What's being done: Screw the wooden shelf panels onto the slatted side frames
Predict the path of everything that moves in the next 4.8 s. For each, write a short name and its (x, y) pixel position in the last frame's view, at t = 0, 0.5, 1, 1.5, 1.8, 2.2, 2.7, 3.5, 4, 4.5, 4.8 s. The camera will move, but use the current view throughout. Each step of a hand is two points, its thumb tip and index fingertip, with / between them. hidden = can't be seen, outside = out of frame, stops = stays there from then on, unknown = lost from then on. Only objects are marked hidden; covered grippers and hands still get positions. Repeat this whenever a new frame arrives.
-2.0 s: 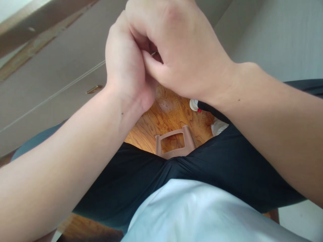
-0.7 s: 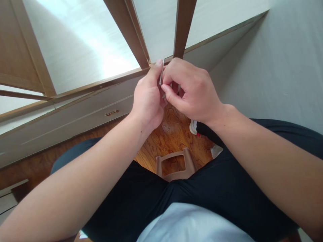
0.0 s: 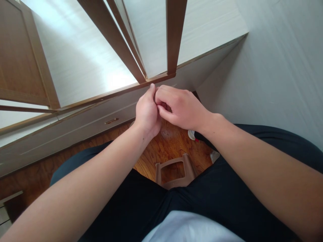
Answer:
left hand: (154, 80)/(158, 91) (160, 89)/(163, 97) (162, 93)/(167, 96) (165, 97)/(167, 103) (164, 88)/(162, 87) (156, 84)/(161, 84) (152, 79)/(159, 82) (150, 82)/(162, 82) (151, 82)/(161, 83) (158, 82)/(163, 85) (156, 84)/(163, 86)
right hand: (162, 105)/(158, 109) (163, 110)/(158, 111) (166, 110)/(158, 108) (168, 112)/(163, 114) (164, 96)/(158, 97) (158, 106)/(156, 110) (154, 102)/(153, 107) (154, 102)/(155, 106) (154, 103)/(155, 106) (154, 102)/(153, 105) (154, 102)/(151, 104)

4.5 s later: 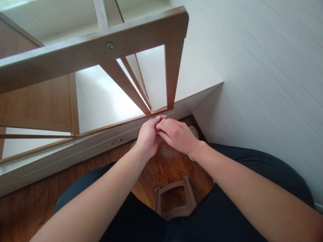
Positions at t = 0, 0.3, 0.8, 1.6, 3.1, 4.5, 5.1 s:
silver metal screw: hidden hidden hidden (157, 124) (163, 128) (162, 107) (167, 103)
left hand: (162, 117)/(165, 118) (160, 118)/(165, 119) (162, 123)/(163, 125) (161, 127)/(162, 130) (166, 129)/(168, 132) (162, 103)/(169, 106) (162, 98)/(165, 108)
right hand: (158, 131)/(157, 132) (158, 130)/(156, 132) (158, 131)/(154, 131) (158, 135)/(156, 136) (162, 141)/(161, 141) (164, 118)/(160, 122) (170, 114)/(165, 117)

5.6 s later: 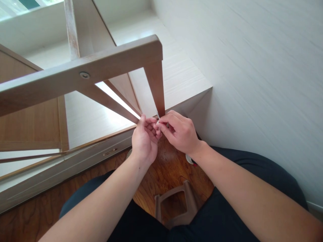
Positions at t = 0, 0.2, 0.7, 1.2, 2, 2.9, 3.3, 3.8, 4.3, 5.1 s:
silver metal screw: (158, 118) (159, 119) hidden hidden (153, 136) (158, 118) (159, 118) (151, 122) (143, 132) (145, 132)
left hand: (145, 112)/(154, 122) (145, 114)/(153, 124) (160, 118)/(166, 122) unknown
right hand: (160, 124)/(159, 127) (161, 123)/(161, 128) (155, 135)/(158, 140) (152, 140)/(157, 145) (154, 143)/(154, 146) (159, 127)/(160, 128) (155, 130)/(157, 131) (151, 134)/(153, 135) (144, 141)/(147, 143) (146, 138)/(148, 140)

